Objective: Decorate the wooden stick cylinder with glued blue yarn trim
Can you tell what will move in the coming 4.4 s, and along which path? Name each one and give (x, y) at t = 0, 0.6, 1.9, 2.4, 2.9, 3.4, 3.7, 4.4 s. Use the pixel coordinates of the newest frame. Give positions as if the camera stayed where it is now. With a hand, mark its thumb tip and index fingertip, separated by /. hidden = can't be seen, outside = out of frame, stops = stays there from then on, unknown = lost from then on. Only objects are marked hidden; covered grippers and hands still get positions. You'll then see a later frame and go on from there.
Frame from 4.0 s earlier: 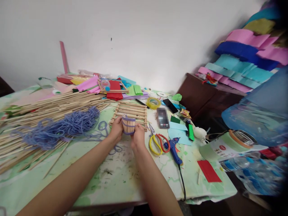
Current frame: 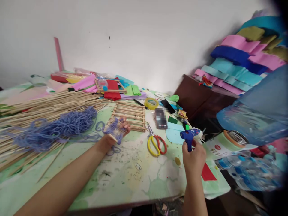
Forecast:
small curved stick panel with blue yarn trim: (115, 131) (109, 133) hidden hidden hidden (110, 133) (111, 133) (124, 126)
blue hot glue gun: (189, 137) (128, 156) (122, 155) (123, 154) (128, 157) (125, 153) (125, 154) (152, 141)
right hand: (185, 142)/(191, 139) (128, 167)/(124, 167) (122, 165)/(123, 168) (123, 165)/(126, 170) (128, 167)/(131, 173) (125, 162)/(128, 170) (125, 164)/(128, 173) (151, 145)/(155, 149)

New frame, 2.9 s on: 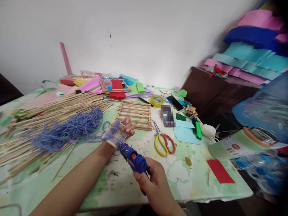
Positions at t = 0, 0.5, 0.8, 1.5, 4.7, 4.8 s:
small curved stick panel with blue yarn trim: hidden (115, 134) (116, 133) (129, 126) (129, 131) (129, 131)
blue hot glue gun: (134, 159) (130, 155) (130, 156) (159, 141) (160, 148) (160, 148)
right hand: (134, 170)/(137, 176) (130, 164)/(135, 173) (131, 167)/(135, 175) (158, 144)/(162, 149) (131, 136)/(131, 141) (131, 137)/(131, 141)

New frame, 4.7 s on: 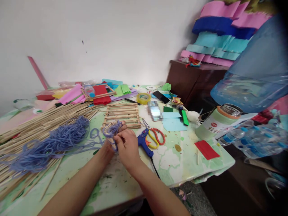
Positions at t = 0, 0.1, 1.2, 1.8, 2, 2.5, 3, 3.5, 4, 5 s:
small curved stick panel with blue yarn trim: (112, 132) (112, 132) (118, 127) (122, 129) (126, 129) (128, 134) (125, 138) (125, 138) (121, 139) (120, 152)
right hand: (115, 136)/(115, 140) (115, 137)/(116, 140) (127, 145)/(128, 145) (133, 125)/(131, 124) (137, 122)/(132, 123) (137, 124)/(132, 125) (135, 126)/(133, 127) (134, 128)/(131, 128) (144, 147)/(146, 138) (150, 152)/(150, 147)

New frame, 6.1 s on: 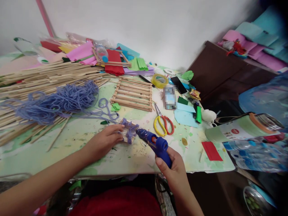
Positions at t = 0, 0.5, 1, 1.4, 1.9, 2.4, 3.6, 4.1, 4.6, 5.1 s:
small curved stick panel with blue yarn trim: (129, 131) (129, 130) (128, 130) (128, 130) (129, 130) (129, 132) (127, 139) (128, 128) (133, 119) (134, 112)
blue hot glue gun: (155, 144) (143, 144) (143, 142) (143, 143) (167, 137) (170, 131) (174, 136) stops
left hand: (121, 139)/(122, 139) (120, 138)/(122, 140) (120, 138)/(122, 140) (120, 138)/(122, 140) (123, 136)/(123, 138) (123, 138)/(123, 139) (125, 134)/(125, 137) unknown
right hand: (155, 157)/(151, 152) (145, 155)/(146, 151) (146, 154)/(146, 150) (146, 155)/(147, 153) (164, 147)/(165, 145) (159, 136)/(171, 127) (132, 128)/(127, 130) (137, 125)/(135, 125) (142, 116)/(143, 112) (146, 106)/(144, 106)

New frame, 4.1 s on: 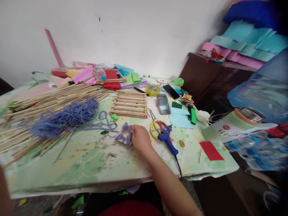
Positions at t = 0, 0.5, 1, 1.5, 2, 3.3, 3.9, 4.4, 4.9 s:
small curved stick panel with blue yarn trim: (125, 135) (129, 127) (129, 119) (127, 119) (133, 120) (135, 105) stops
right hand: (133, 131)/(131, 131) (137, 123)/(138, 119) (139, 113)/(138, 114) (141, 106)/(139, 109) (141, 111)/(139, 116) (149, 98)/(147, 98) (133, 126)/(131, 128) (133, 127)/(133, 130) (146, 123)/(147, 132)

